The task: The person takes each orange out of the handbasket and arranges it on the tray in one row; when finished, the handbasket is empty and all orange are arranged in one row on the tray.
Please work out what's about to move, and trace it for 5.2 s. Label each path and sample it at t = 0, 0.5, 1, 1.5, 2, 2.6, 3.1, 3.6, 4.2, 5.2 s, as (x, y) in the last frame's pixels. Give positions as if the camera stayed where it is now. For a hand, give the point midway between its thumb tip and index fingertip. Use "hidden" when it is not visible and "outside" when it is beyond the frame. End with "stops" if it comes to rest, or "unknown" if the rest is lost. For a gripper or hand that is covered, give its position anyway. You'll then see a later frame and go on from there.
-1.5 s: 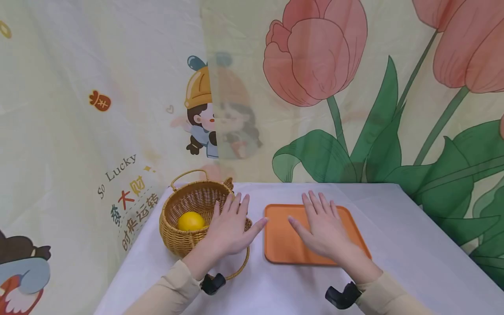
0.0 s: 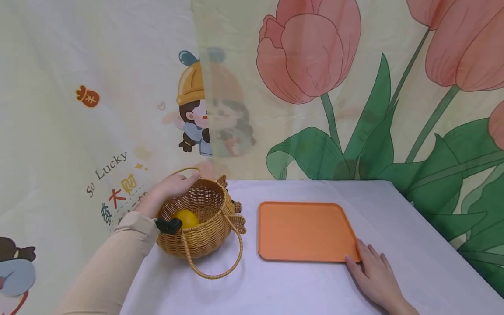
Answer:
yellow-orange citrus fruit: (185, 220) (187, 222) (195, 217) (197, 211) (199, 209) (198, 209) (197, 207) (197, 203) (208, 192) (228, 181)
left hand: (193, 182) (190, 218) (194, 219) (196, 214) (202, 206) (199, 210) (197, 207) (198, 203) (209, 192) (229, 179)

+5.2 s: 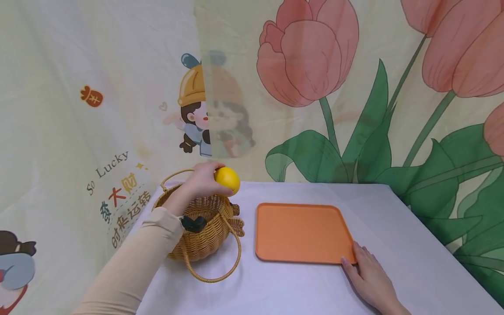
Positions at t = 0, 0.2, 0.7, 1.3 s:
yellow-orange citrus fruit: (227, 181) (232, 182) (242, 185) (247, 186)
left hand: (228, 179) (233, 180) (241, 182) (246, 184)

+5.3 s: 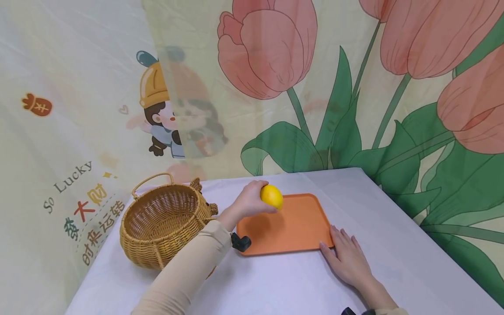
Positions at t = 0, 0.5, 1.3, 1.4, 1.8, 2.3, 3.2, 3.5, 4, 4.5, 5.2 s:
yellow-orange citrus fruit: (272, 198) (275, 198) (280, 199) (280, 199) (281, 201) (286, 200) (293, 204) stops
left hand: (272, 197) (275, 197) (280, 198) (281, 197) (282, 199) (286, 200) (292, 201) stops

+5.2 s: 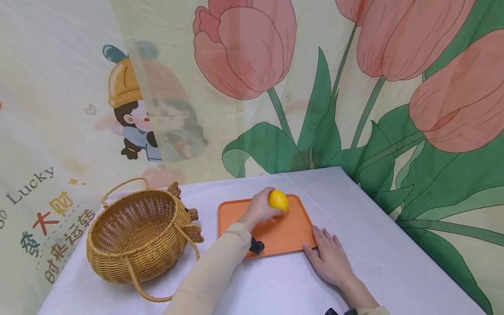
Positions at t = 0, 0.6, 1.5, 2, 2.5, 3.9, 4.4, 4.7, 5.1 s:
left hand: (278, 201) (278, 201) (278, 201) (278, 201) (278, 201) (278, 200) (278, 197) (276, 193) (265, 187)

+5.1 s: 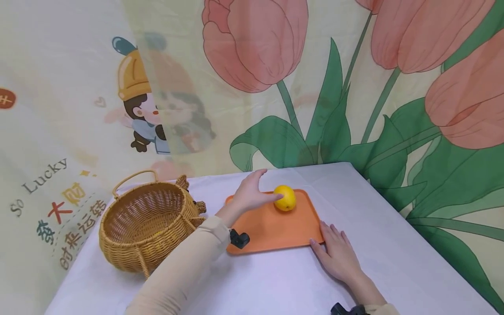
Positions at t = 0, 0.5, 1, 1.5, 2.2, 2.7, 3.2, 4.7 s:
left hand: (273, 183) (259, 182) (238, 180) (204, 177) (168, 181) (156, 197) (162, 228) (170, 205)

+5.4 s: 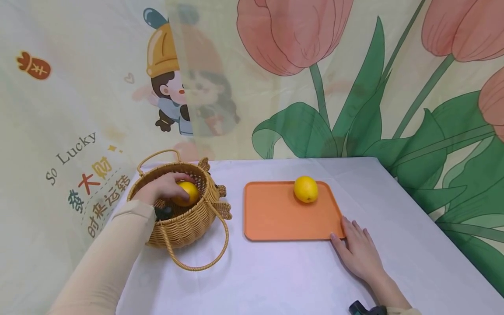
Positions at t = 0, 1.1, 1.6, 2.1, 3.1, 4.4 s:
yellow-orange citrus fruit: (186, 193) (185, 188) (182, 184) (184, 182) (199, 164) (221, 164)
left hand: (189, 191) (185, 188) (183, 182) (185, 181) (202, 162) (222, 161)

